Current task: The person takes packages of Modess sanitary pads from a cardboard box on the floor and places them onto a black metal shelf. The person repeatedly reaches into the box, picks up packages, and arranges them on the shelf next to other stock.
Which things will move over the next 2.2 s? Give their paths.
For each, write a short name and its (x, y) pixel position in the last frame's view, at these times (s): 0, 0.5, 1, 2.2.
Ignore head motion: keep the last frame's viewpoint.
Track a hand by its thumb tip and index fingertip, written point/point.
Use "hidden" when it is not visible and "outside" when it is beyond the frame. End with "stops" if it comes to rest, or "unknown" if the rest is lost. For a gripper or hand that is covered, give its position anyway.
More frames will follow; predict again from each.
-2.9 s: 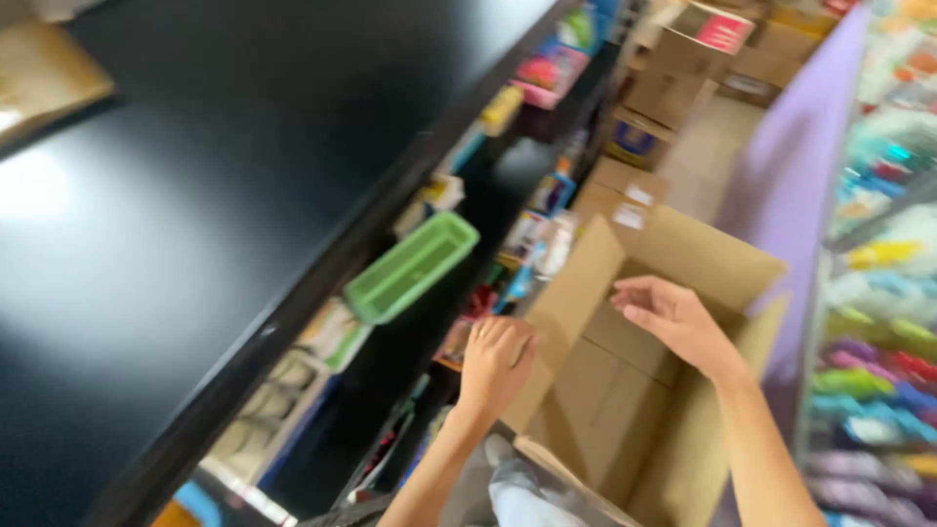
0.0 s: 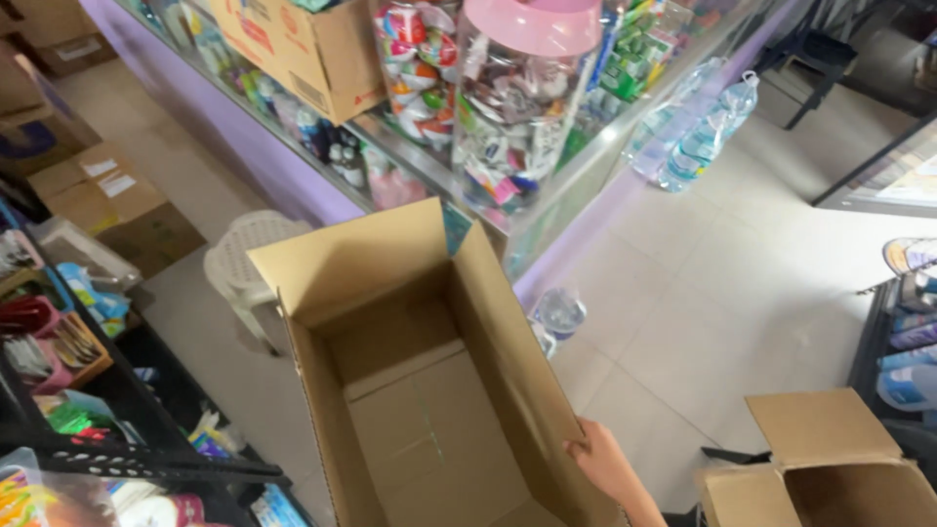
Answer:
large empty cardboard box: (425, 388) (465, 383) (582, 383) outside
right hand: (569, 443)/(565, 427) (603, 438)/(599, 418) (736, 473)/(734, 460) outside

